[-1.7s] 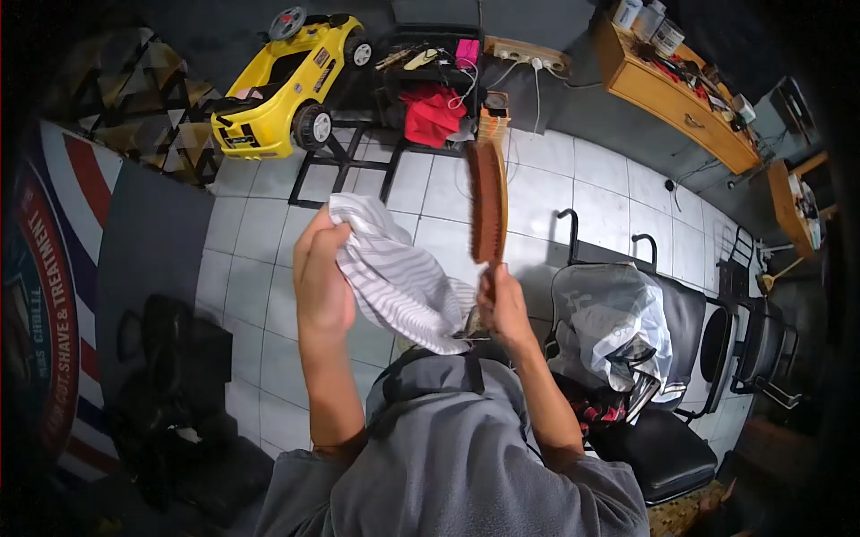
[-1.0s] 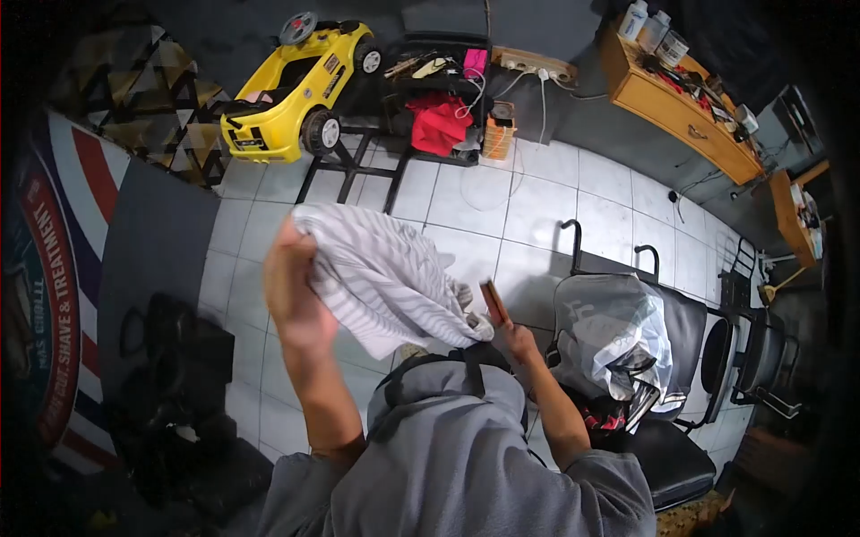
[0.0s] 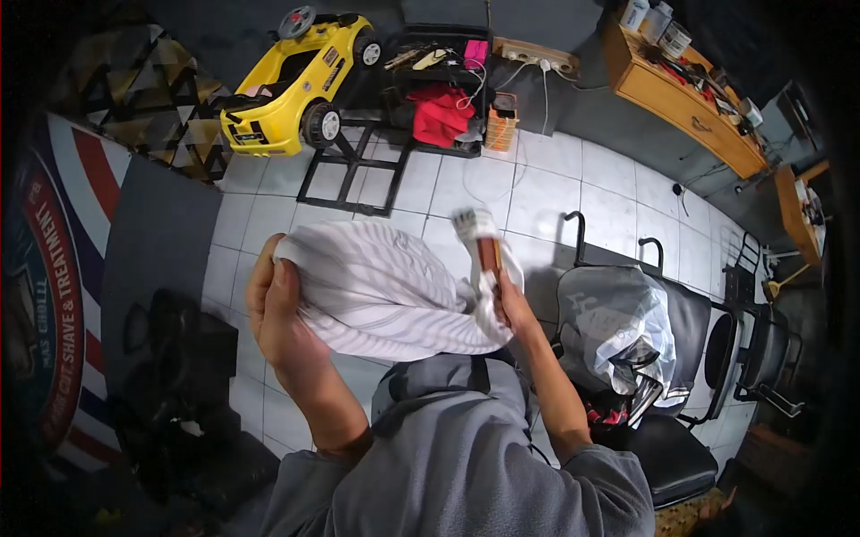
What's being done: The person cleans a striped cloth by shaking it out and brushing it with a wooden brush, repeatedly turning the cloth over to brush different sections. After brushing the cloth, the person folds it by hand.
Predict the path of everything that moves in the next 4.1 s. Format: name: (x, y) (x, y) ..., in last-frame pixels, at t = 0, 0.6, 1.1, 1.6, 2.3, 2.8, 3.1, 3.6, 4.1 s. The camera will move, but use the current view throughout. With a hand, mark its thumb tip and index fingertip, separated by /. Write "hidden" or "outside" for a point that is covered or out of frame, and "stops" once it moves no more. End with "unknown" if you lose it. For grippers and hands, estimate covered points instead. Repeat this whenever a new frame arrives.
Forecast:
white and gray striped cloth: (383, 290) (319, 294) (355, 297) (275, 325) (307, 285) (344, 300) (315, 294) (327, 306) (336, 284)
wooden brush: (490, 260) (484, 308) (459, 226) (481, 331) (411, 292) (456, 221) (398, 282) (490, 282) (426, 288)
left hand: (270, 265)/(281, 229) (177, 301)/(168, 280) (243, 285)/(274, 238) (179, 349)/(166, 312) (214, 264)/(236, 227) (275, 250)/(287, 236) (262, 242)/(278, 240) (231, 256)/(243, 246) (276, 224)/(280, 229)
right hand: (506, 270)/(495, 298) (499, 314)/(509, 321) (477, 272)/(468, 306) (500, 331)/(508, 337) (447, 312)/(443, 314) (479, 264)/(470, 295) (422, 304)/(422, 316) (505, 288)/(498, 310) (442, 311)/(447, 315)

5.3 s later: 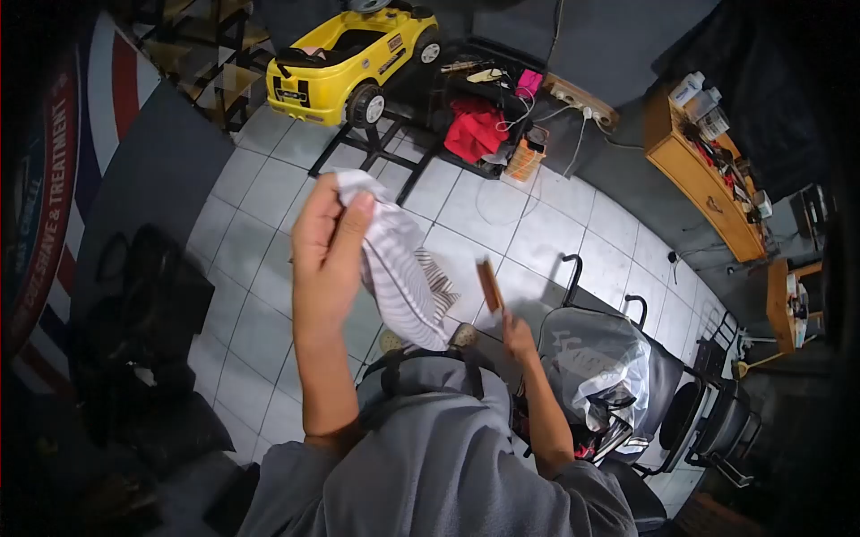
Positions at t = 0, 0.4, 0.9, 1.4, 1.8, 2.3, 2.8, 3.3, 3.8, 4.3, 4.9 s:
white and gray striped cloth: (400, 271) (429, 256) (457, 269) (460, 263) (444, 263) (475, 275) (416, 270) (419, 257) (447, 274) (380, 264) (483, 268)
wooden brush: (492, 290) (434, 236) (511, 315) (457, 270) (501, 331) (473, 294) (488, 283) (426, 287) (503, 256) (464, 343) (494, 245)
left hand: (369, 196)/(374, 194) (428, 196)/(430, 197) (404, 217)/(414, 193) (423, 259)/(420, 232) (365, 225)/(361, 180) (413, 254)/(435, 226) (335, 234)/(332, 191) (335, 217)/(329, 177) (354, 235)/(362, 193) (324, 243)/(281, 212) (490, 230)/(485, 229)
right hand: (504, 312)/(504, 330) (452, 284)/(442, 300) (520, 325)/(510, 341) (476, 296)/(476, 305) (504, 345)/(508, 355) (480, 303)/(474, 327) (504, 312)/(492, 332) (456, 320)/(457, 322) (520, 288)/(510, 314) (479, 350)/(484, 355) (506, 306)/(484, 326)

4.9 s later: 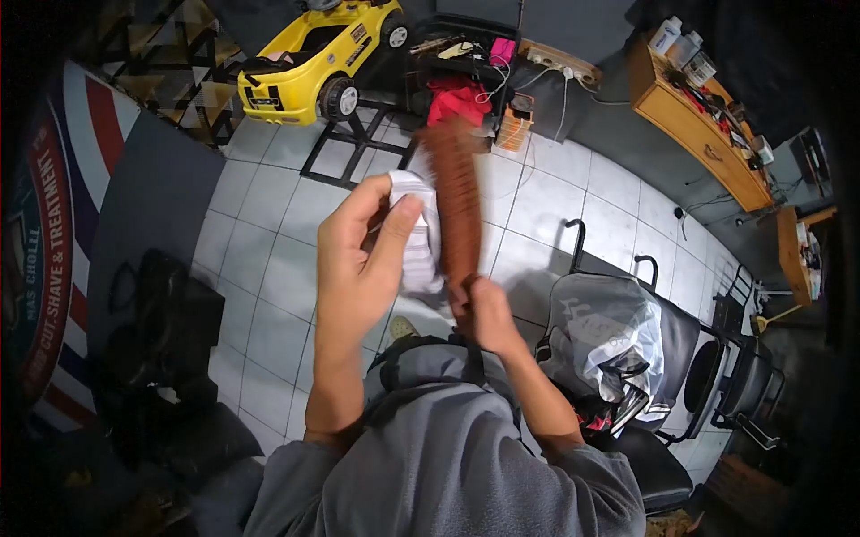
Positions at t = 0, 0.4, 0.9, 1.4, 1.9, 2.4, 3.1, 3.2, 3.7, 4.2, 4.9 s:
white and gray striped cloth: (418, 239) (367, 248) (394, 245) (382, 262) (405, 261) (443, 267) (472, 268) (463, 270) (418, 270) (441, 257) (396, 267)
wooden brush: (458, 215) (470, 308) (434, 201) (487, 269) (434, 180) (525, 188) (557, 171) (572, 171) (469, 317) (503, 203) (514, 266)
left hand: (416, 197)/(417, 198) (287, 165)/(304, 162) (369, 161)/(369, 163) (317, 186)/(320, 186) (384, 236)/(372, 228) (405, 252)/(388, 207) (449, 252)/(442, 262) (447, 244)/(445, 260) (416, 208)/(426, 222) (419, 212)/(430, 232) (347, 192)/(369, 201)
right hand: (478, 278)/(461, 301) (481, 318)/(489, 328) (453, 276)/(442, 294) (492, 302)/(504, 309) (445, 263)/(452, 261) (511, 270)/(507, 271) (558, 228)/(560, 247) (561, 236)/(551, 256) (469, 320)/(472, 314) (517, 255)/(497, 289) (521, 289)/(510, 313)

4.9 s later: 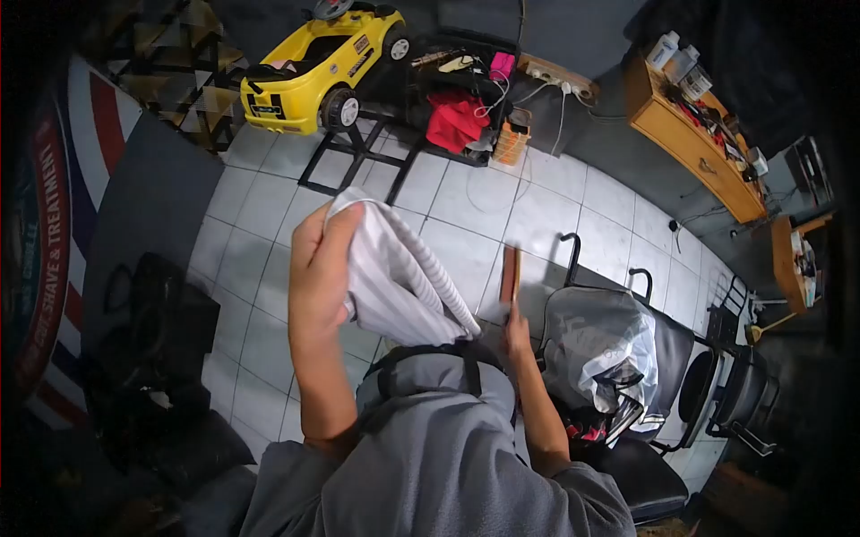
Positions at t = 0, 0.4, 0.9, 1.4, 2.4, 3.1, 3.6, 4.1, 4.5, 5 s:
white and gray striped cloth: (400, 279) (391, 275) (412, 283) (382, 269) (371, 247) (391, 271) (419, 267) (349, 249) (387, 251) (276, 241)
wooden brush: (511, 279) (509, 263) (506, 238) (465, 320) (555, 194) (455, 331) (522, 226) (485, 333) (530, 226) (479, 222)
left hand: (355, 204)/(376, 214) (354, 203)/(369, 220) (371, 212)/(389, 214) (333, 184)/(347, 185) (307, 193)/(331, 193) (341, 179)/(352, 182) (391, 201)/(405, 195) (282, 156)/(299, 141) (364, 171)/(379, 162) (186, 137)/(183, 108)
right hand: (517, 302)/(506, 326) (438, 301)/(439, 308) (510, 278)/(496, 300) (476, 334)/(485, 338) (539, 252)/(537, 255) (454, 334)/(466, 338) (520, 271)/(485, 303) (485, 331)/(498, 341) (518, 270)/(489, 308) (467, 339)/(484, 345)

